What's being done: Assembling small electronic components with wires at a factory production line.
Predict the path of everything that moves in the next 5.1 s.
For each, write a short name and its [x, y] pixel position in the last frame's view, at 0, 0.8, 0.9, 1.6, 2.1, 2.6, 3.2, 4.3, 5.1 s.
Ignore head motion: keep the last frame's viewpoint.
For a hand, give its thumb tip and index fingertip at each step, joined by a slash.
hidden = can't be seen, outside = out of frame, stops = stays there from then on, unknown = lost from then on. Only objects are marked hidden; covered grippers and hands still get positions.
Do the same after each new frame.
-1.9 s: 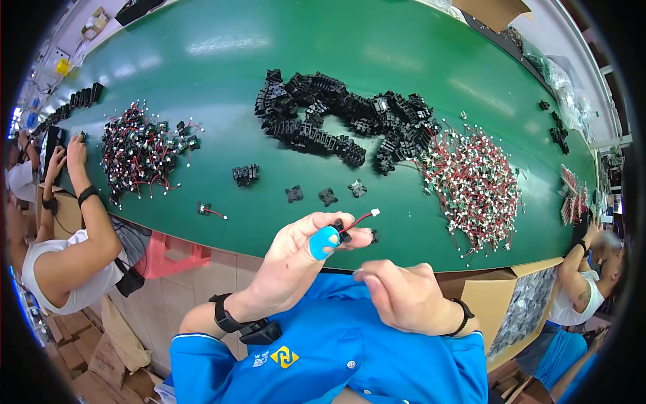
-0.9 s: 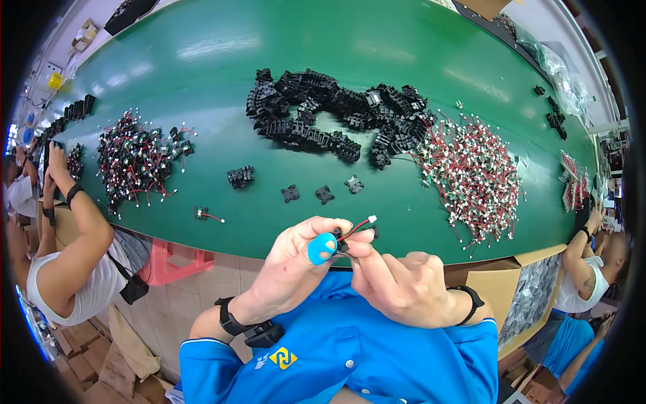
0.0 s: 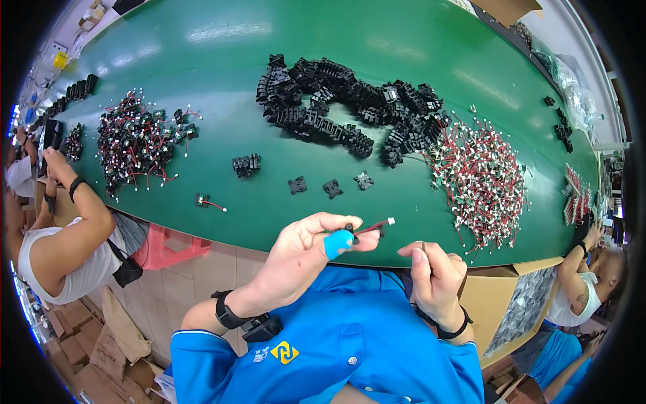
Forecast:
black housing with red wire attached: [351, 234] [309, 228] [203, 184] hidden hidden hidden hidden hidden hidden
metal tweezers: [422, 247] [432, 232] [462, 228] [472, 217] [434, 193] [431, 172] [492, 193] [466, 293] [437, 311]
black plastic housing: [380, 231] [380, 231] [380, 231] [380, 231] [362, 232] [339, 216] [386, 242] [397, 249] [400, 244]
small circuit board with red wire: hidden hidden hidden hidden hidden hidden [448, 218] [406, 261] [402, 251]
left hand: [344, 238]/[355, 225] [304, 234]/[312, 213] [197, 188]/[201, 170] [363, 253]/[371, 229] [364, 237]/[374, 225] [342, 226]/[355, 207] [375, 246]/[397, 220] [381, 260]/[401, 227] [373, 259]/[402, 221]
right hand: [411, 251]/[405, 252] [426, 235]/[418, 238] [458, 229]/[447, 233] [469, 220]/[471, 214] [440, 201]/[438, 184] [434, 178]/[438, 174] [456, 212]/[446, 209] [399, 268]/[415, 263] [394, 256]/[412, 258]

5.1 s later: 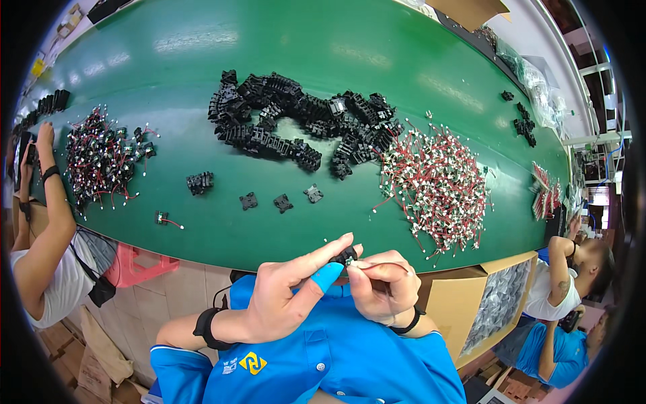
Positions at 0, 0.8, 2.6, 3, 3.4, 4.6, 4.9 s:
metal tweezers: [393, 319] [395, 323] [354, 311] [345, 323] [343, 328] [376, 317] [378, 331]
black plastic housing: [345, 257] [344, 265] [328, 304] [323, 323] [324, 328] [334, 311] [322, 302]
small circuit board with red wire: [351, 263] [351, 266] [324, 304] [319, 320] [321, 326] [333, 312] [321, 307]
left hand: [322, 271]/[348, 234] [317, 284]/[346, 245] [309, 307]/[326, 297] [307, 321]/[321, 320] [308, 328]/[322, 325] [315, 325]/[343, 284] [313, 313]/[334, 283]
right hand: [344, 268]/[362, 268] [342, 273]/[361, 272] [369, 313]/[363, 300] [376, 320]/[372, 313] [374, 328]/[378, 320] [344, 319]/[337, 298] [342, 325]/[335, 305]

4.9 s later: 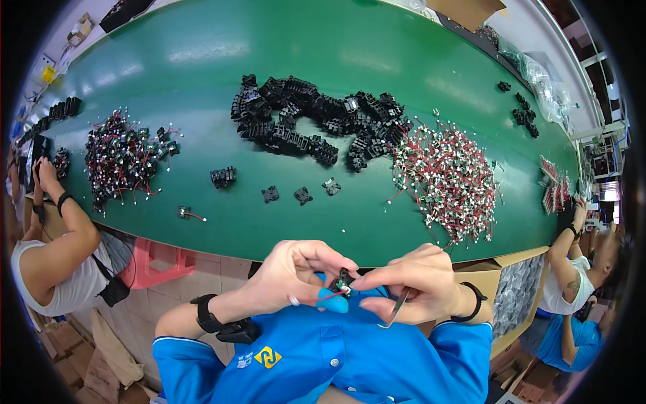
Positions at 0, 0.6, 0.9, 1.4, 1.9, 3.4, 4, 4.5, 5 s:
metal tweezers: [397, 308] [403, 305] [436, 307] [385, 348] [389, 348] [366, 302] [366, 304] [367, 311] [364, 321]
black plastic housing: [342, 283] [349, 272] [334, 254] [350, 300] [349, 301] [336, 282] [341, 306] [341, 313] [344, 320]
small circuit board with red wire: [341, 288] [350, 278] [378, 271] [354, 307] [354, 308] [339, 284] [343, 309] [343, 316] [344, 323]
left hand: [333, 296]/[353, 267] [340, 290]/[350, 255] [333, 275]/[342, 242] [338, 303]/[367, 292] [334, 302]/[367, 293] [341, 295]/[360, 274] [340, 316]/[359, 295] [334, 320]/[358, 308] [331, 326]/[356, 317]
right hand: [362, 305]/[355, 281] [356, 287]/[358, 271] [372, 283]/[375, 267] [371, 311]/[361, 302] [371, 312]/[363, 305] [355, 293]/[349, 276] [389, 304]/[389, 293] [391, 309]/[387, 300] [395, 315]/[390, 306]

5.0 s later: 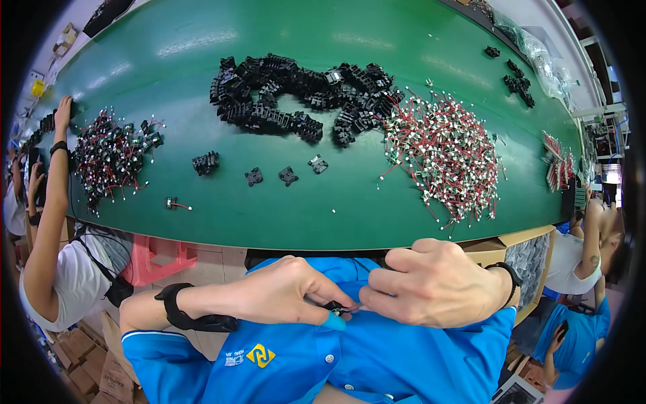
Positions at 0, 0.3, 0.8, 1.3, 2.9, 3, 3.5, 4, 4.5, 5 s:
metal tweezers: [356, 309] [357, 308] [358, 307] [374, 280] [317, 225] [318, 229] [327, 232] [412, 311] [457, 223] [413, 172]
black plastic housing: [335, 308] [334, 310] [335, 311] [307, 222] [293, 203] [298, 208] [306, 212] [301, 219] [303, 222] hidden
small circuit board with red wire: [336, 311] [335, 313] [335, 315] [316, 231] [301, 211] [301, 216] [310, 220] [303, 222] [305, 224] hidden
left hand: [321, 315]/[349, 305] [316, 316]/[346, 310] [326, 320]/[354, 311] [310, 237]/[334, 208] [279, 213]/[301, 179] [286, 216]/[303, 190] [289, 218]/[321, 189] [311, 230]/[325, 198] [308, 237]/[319, 199] [117, 179]/[101, 156]
right hand: [390, 303]/[384, 293] [391, 302]/[376, 294] [378, 293]/[368, 289] [363, 295]/[385, 289] [326, 242]/[325, 219] [328, 249]/[327, 220] [338, 237]/[336, 207] [390, 278]/[365, 263] [441, 226]/[419, 218] [414, 174]/[412, 165]

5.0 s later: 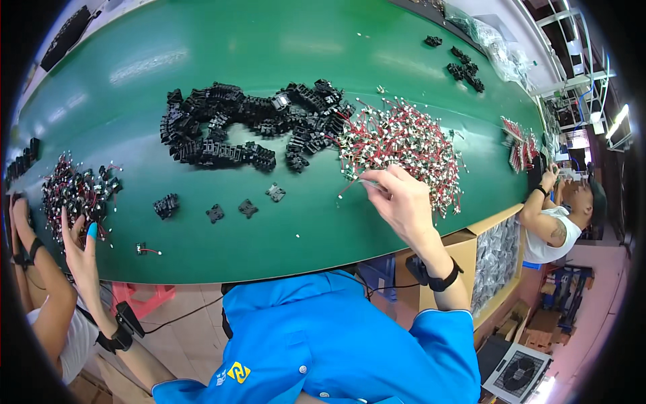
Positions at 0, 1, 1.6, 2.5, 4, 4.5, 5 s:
metal tweezers: [371, 185] [409, 137] [407, 143] [354, 265] [340, 310] [319, 311] [345, 309]
black plastic housing: [215, 213] [213, 211] [259, 226] [305, 249] [303, 256] [298, 256] [302, 269]
small circuit board with red wire: hidden hidden [360, 156] [317, 253] [308, 264] [303, 265] [307, 269]
left hand: [84, 229]/[65, 207] [216, 223]/[210, 199] [256, 232]/[265, 208] [289, 259]/[303, 232] [281, 274]/[296, 239] [282, 276]/[293, 241] [279, 291]/[295, 251]
right hand: [372, 186]/[370, 178] [385, 130]/[384, 129] [357, 154]/[368, 142] [320, 262]/[313, 239] [331, 276]/[320, 258] [316, 276]/[316, 259] [321, 276]/[315, 265]

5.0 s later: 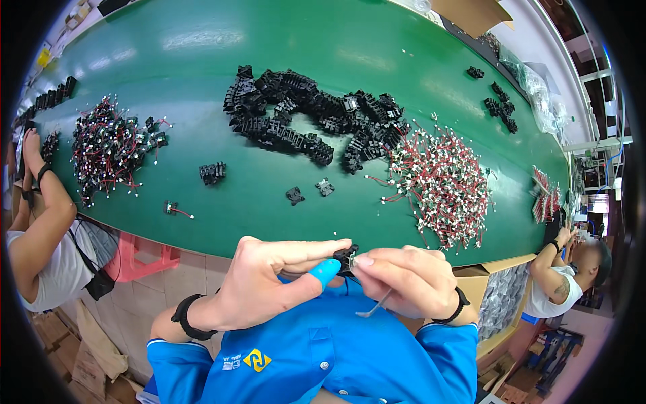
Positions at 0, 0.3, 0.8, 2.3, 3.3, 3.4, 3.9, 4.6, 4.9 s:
metal tweezers: [378, 305] [345, 306] [362, 301] [359, 302] [355, 328] [356, 327] [407, 324] [397, 199] [392, 188]
black plastic housing: [346, 260] [341, 253] [346, 256] [331, 305] [334, 333] [335, 331] [347, 305] hidden hidden
small circuit board with red wire: [351, 261] [343, 259] [347, 259] [337, 308] [336, 336] [337, 335] [351, 309] hidden hidden
left hand: [316, 277]/[341, 242] [314, 271]/[336, 236] [331, 278]/[350, 240] [318, 313]/[345, 301] [319, 333]/[344, 330] [321, 333]/[346, 330] [337, 311]/[358, 304] [110, 157]/[103, 135] [127, 177]/[117, 140]
right hand: [360, 271]/[362, 257] [354, 269]/[352, 255] [350, 272]/[357, 256] [369, 301]/[395, 292] [372, 320]/[387, 316] [372, 319]/[386, 315] [418, 326]/[413, 321] [400, 198]/[401, 187] [396, 188]/[393, 178]

